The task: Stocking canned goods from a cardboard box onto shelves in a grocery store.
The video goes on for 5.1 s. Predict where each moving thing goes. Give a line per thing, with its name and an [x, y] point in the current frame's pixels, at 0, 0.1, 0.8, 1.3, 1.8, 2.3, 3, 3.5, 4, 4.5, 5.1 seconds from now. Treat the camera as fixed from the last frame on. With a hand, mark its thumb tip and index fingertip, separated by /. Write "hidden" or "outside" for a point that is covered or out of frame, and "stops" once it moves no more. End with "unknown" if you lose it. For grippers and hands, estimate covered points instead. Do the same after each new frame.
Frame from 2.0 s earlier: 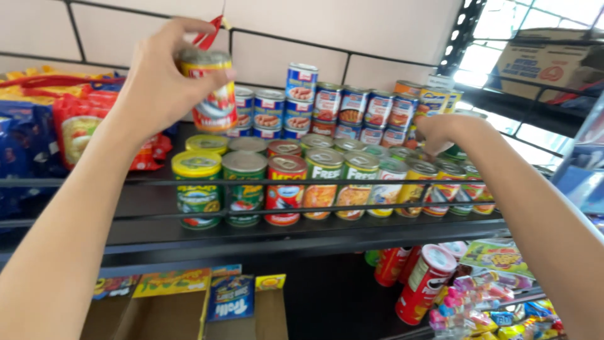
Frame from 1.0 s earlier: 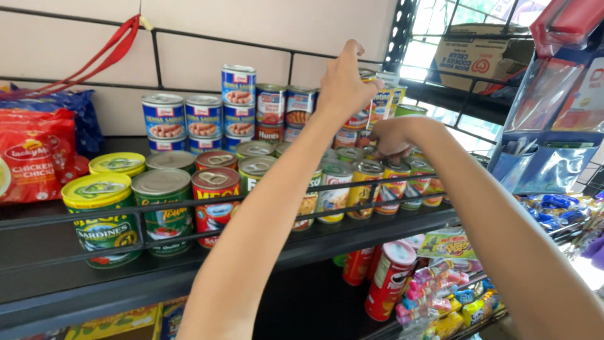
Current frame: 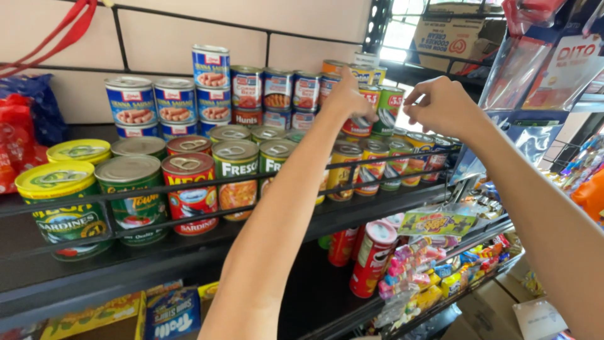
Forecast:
red and yellow 555 sardines can: [361, 113] [361, 111] [365, 73] stops
red Hunt's pork and beans can: hidden [384, 169] hidden hidden hidden hidden outside outside outside outside outside
left hand: [377, 120]/[338, 67] [375, 121]/[339, 67] [446, 200]/[438, 200] outside outside outside outside outside outside outside outside
right hand: [406, 109]/[407, 108] [412, 113]/[413, 111] [459, 205]/[458, 196] outside outside outside outside outside outside outside outside

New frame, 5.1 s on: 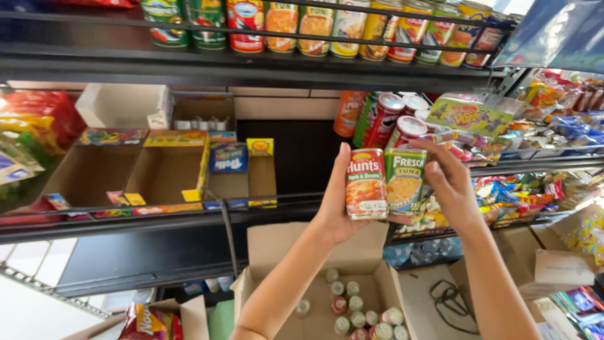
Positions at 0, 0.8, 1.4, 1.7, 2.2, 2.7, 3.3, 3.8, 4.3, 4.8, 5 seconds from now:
red Hunt's pork and beans can: [366, 183] [289, 178] [269, 137] outside outside outside outside outside outside outside outside
green Fresca tuna can: [404, 181] [305, 179] [274, 106] outside outside outside outside outside outside stops
left hand: [341, 147]/[388, 160] [258, 139]/[320, 145] [250, 91]/[286, 107] outside outside outside outside outside outside outside outside
right hand: [431, 165]/[413, 148] [356, 137]/[338, 136] [321, 105]/[322, 89] outside outside outside outside outside outside outside outside

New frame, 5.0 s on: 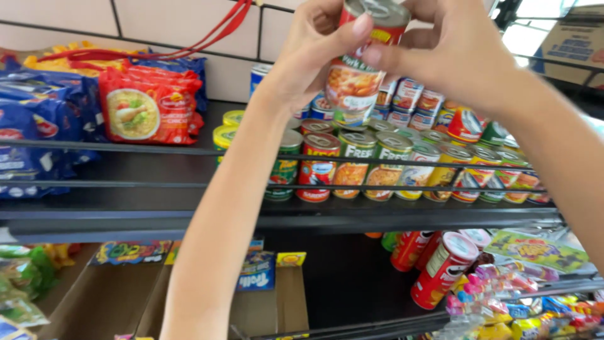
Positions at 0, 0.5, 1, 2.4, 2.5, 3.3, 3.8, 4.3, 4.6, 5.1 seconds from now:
red Hunt's pork and beans can: [363, 59] [375, 80] [319, 83] [318, 97] [319, 98] [320, 97] [318, 98] [284, 51] [289, 83] [288, 93]
green Fresca tuna can: [354, 119] [354, 119] [354, 119] [353, 97] [355, 97] [356, 95] [355, 96] [323, 95] stops
left hand: [366, 26]/[379, 14] [331, 7]/[347, 23] [294, 75]/[320, 69] [321, 117]/[327, 87] [321, 117]/[327, 87] [330, 107]/[330, 74] [329, 94]/[323, 79] [295, 37]/[288, 31] [301, 75]/[293, 60] [299, 96]/[293, 69]
right hand: [371, 54]/[368, 14] [378, 68]/[374, 32] [321, 82]/[327, 44] [348, 101]/[349, 62] [350, 98]/[353, 65] [351, 97]/[355, 61] [352, 82]/[361, 63] [327, 80]/[329, 60] [329, 85]/[328, 63] [331, 83]/[327, 66]

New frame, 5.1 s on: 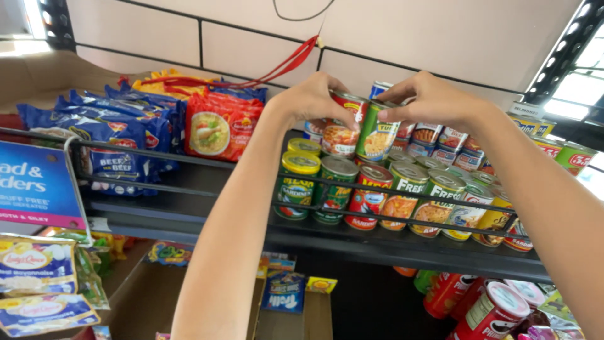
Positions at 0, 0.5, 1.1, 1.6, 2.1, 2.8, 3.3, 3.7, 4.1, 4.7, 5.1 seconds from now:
red Hunt's pork and beans can: [343, 126] [344, 123] [343, 125] [333, 80] stops
green Fresca tuna can: [378, 131] [379, 129] [380, 130] [376, 86] stops
left hand: [352, 128]/[347, 104] [359, 129]/[348, 94] [363, 128]/[353, 77] [350, 37]/[333, 48] outside outside outside outside outside outside outside
right hand: [382, 118]/[378, 103] [380, 118]/[377, 102] [377, 126]/[375, 97] [473, 115]/[486, 96] outside/[507, 324] outside outside outside outside outside outside

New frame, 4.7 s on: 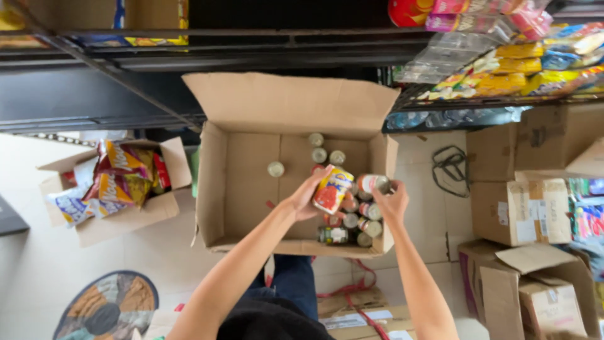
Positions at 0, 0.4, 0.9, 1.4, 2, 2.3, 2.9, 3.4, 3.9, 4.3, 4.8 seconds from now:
yellow Argentina corned beef can: [332, 190] [326, 185] [195, 133] hidden hidden hidden hidden hidden hidden hidden hidden
white 555 corned beef can: [374, 184] [382, 184] [310, 142] hidden hidden hidden hidden hidden hidden hidden hidden
left hand: [327, 165]/[349, 185] [316, 151]/[354, 169] [114, 37]/[244, 59] unknown
right hand: [374, 187]/[392, 184] [404, 169]/[386, 145] [320, 52]/outside unknown

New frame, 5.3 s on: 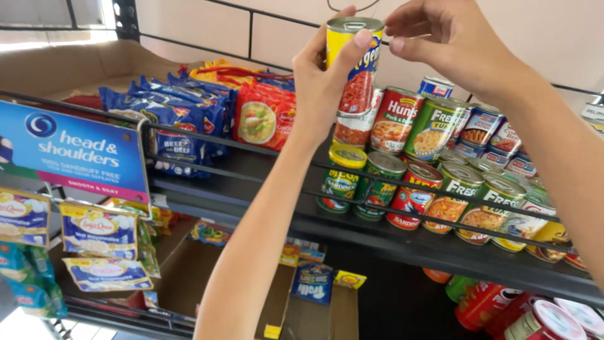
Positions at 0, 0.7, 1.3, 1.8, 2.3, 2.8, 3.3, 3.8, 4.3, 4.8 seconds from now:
yellow Argentina corned beef can: [356, 66] [523, 134] outside [553, 152] [499, 133] [477, 133] [472, 134] [473, 135] [475, 134] [478, 134]
left hand: [364, 39]/[357, 11] [529, 79]/[533, 46] [489, 94]/[495, 96] [408, 86]/[414, 72] [413, 86]/[406, 78] [417, 102]/[411, 88] [418, 106]/[413, 88] [417, 106]/[411, 90] [425, 115]/[430, 86] [487, 124]/[460, 97]
right hand: [393, 47]/[388, 28] [530, 119]/[530, 86] outside [574, 139]/[581, 112] [511, 114]/[512, 96] [481, 115]/[484, 101] [476, 116]/[475, 101] [479, 115]/[473, 102] [472, 133]/[468, 101] [473, 134]/[478, 108]

